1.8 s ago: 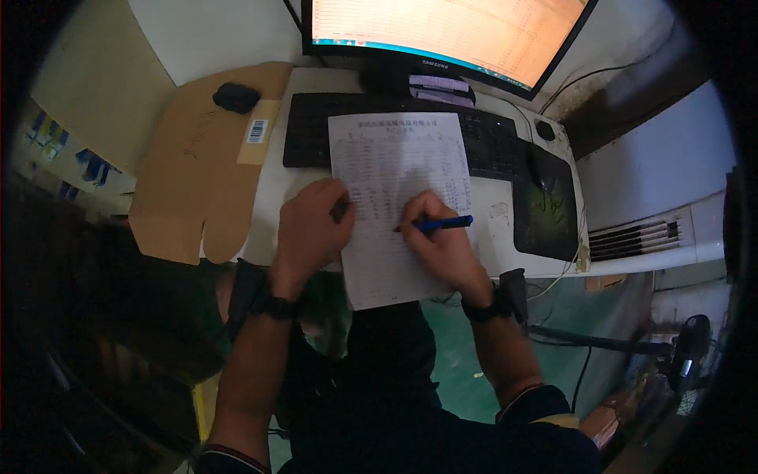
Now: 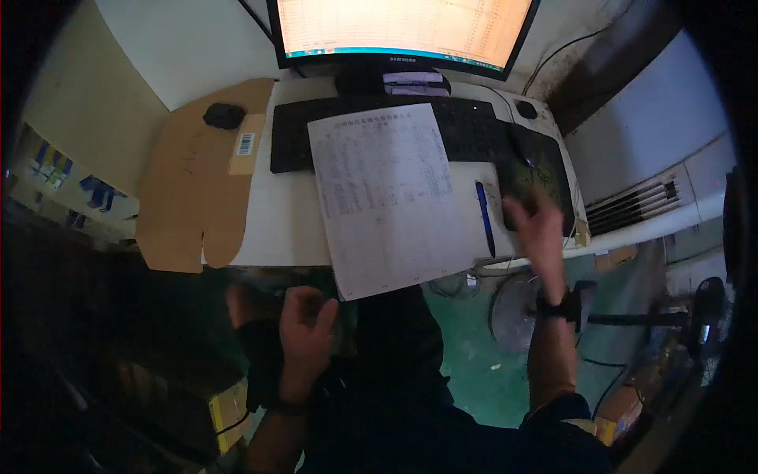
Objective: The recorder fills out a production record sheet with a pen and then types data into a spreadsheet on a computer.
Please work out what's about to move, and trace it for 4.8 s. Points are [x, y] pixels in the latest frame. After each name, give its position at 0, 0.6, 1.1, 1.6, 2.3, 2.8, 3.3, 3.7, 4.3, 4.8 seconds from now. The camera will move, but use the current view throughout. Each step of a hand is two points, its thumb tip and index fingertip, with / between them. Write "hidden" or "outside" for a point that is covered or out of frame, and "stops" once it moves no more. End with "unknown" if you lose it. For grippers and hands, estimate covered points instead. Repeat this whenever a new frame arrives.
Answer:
white production record sheet: [390, 199] [375, 196] [287, 186] [289, 181] [293, 197] [295, 205] [341, 217] [350, 218] [355, 219] [358, 224]
black wired mouse: [521, 145] [531, 144] [531, 146] [536, 145] [532, 147] [529, 146] [529, 145] [528, 144] [537, 145] [535, 147]
left hand: [340, 303]/[327, 297] [308, 275]/[289, 245] [230, 258]/[223, 237] [339, 284]/[330, 262] [396, 261]/[376, 221] [332, 295]/[338, 256] [377, 311]/[388, 281] [397, 315]/[408, 286] [375, 201]/[377, 162] [337, 198]/[328, 170]
right hand: [506, 205]/[518, 187] [518, 152]/[532, 129] [522, 156]/[536, 133] [525, 150]/[541, 128] [524, 155]/[536, 132] [523, 157]/[535, 133] [519, 153]/[529, 132] [520, 150]/[528, 132] [525, 150]/[539, 133] [460, 208]/[467, 195]

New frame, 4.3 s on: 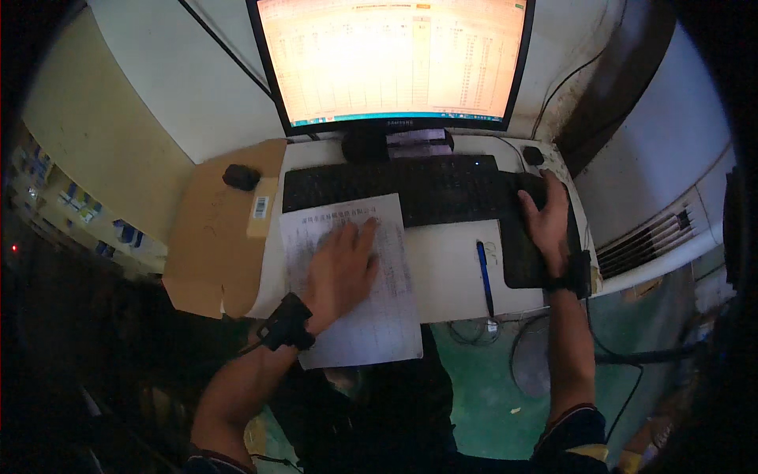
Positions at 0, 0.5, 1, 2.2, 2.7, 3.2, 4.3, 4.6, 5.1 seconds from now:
white production record sheet: [352, 280] [356, 283] [346, 283] [321, 264] [303, 238] stops
blue pen: [486, 278] [467, 279] [459, 282] [466, 282] stops
left hand: [370, 262]/[370, 226] [336, 259]/[326, 233] [298, 254]/[280, 239] [267, 227]/[251, 226] [410, 252]/[399, 216] [465, 232]/[458, 204] [463, 237]/[458, 212] stops
right hand: [524, 194]/[537, 175] [455, 264]/[463, 251] [456, 258]/[463, 238] [479, 216]/[496, 189] [481, 215]/[497, 189] [481, 219]/[492, 194] [474, 213]/[484, 190] [479, 200]/[492, 179] [487, 212]/[498, 190]

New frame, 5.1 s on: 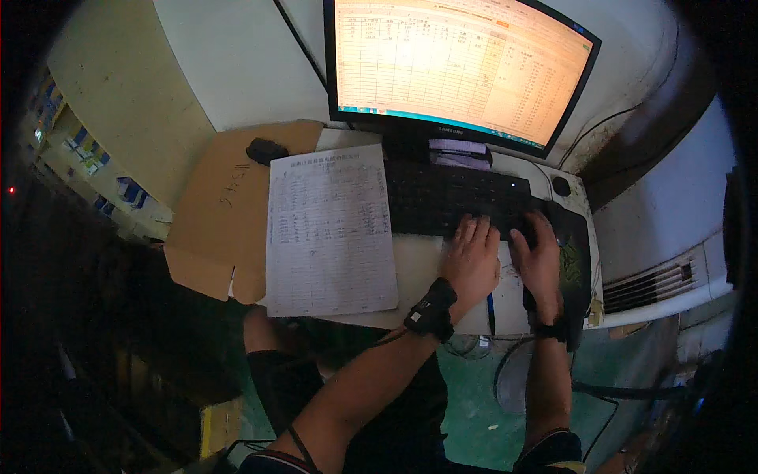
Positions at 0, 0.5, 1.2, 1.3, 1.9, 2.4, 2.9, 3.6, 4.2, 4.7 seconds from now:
right hand: [514, 233]/[527, 214] [517, 244]/[530, 222] [509, 247]/[518, 230] [514, 239]/[524, 223] [511, 228]/[524, 212] [502, 239]/[513, 219] [507, 217]/[519, 201] [508, 242]/[521, 218] [508, 240]/[522, 219] [504, 232]/[518, 212]

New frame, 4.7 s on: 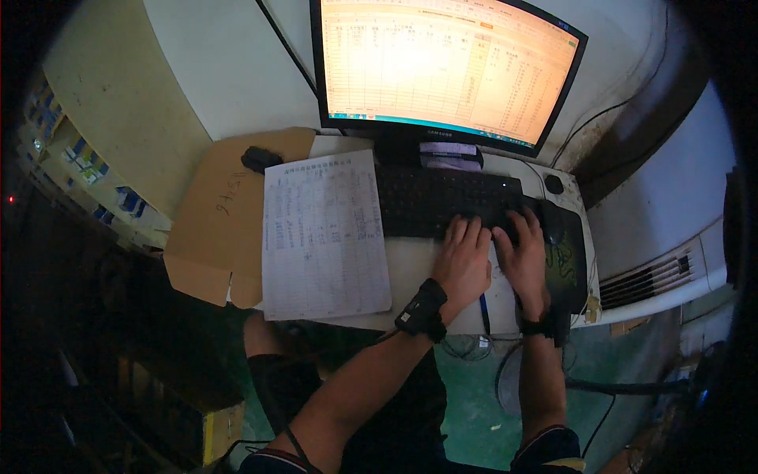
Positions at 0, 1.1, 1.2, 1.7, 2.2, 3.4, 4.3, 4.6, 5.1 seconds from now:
right hand: [498, 233]/[511, 212] [509, 238]/[520, 224] [505, 244]/[516, 227] [500, 233]/[512, 214] [503, 247]/[512, 230] [512, 234]/[519, 222] [512, 235]/[522, 218] [511, 233]/[524, 217] [499, 249]/[510, 232]

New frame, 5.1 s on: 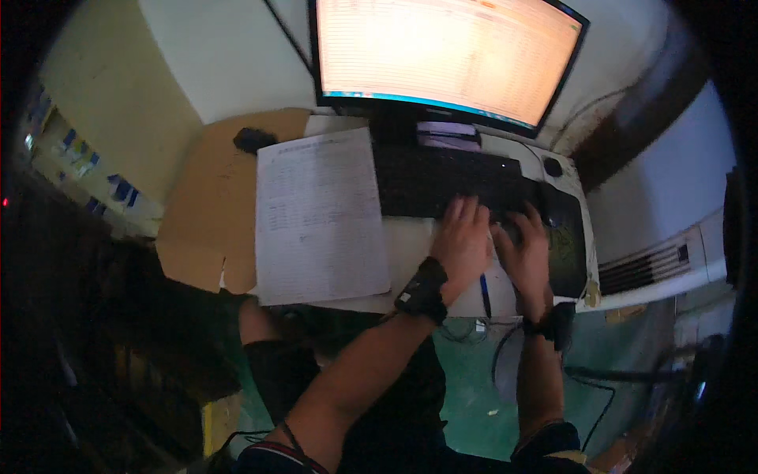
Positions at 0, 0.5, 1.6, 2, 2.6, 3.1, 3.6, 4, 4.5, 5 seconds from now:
white production record sheet: [320, 216] [320, 216] [320, 216] [320, 216] [320, 216] [320, 216] [306, 216] [321, 221] [352, 253] [363, 257]
left hand: [481, 236]/[480, 211] [483, 239]/[484, 212] [485, 241]/[483, 205] [482, 237]/[482, 214] [478, 239]/[479, 213] [472, 279]/[480, 249] [257, 223]/[243, 201] [276, 226]/[267, 201] [305, 236]/[294, 200] [395, 243]/[400, 214]
right hand: [498, 231]/[510, 214] [494, 211]/[506, 191] [498, 205]/[510, 184] [511, 214]/[519, 201] [504, 209]/[517, 195] [537, 206]/[557, 189] [531, 209]/[542, 186] [535, 209]/[554, 183] [536, 204]/[558, 176] [536, 209]/[552, 183]

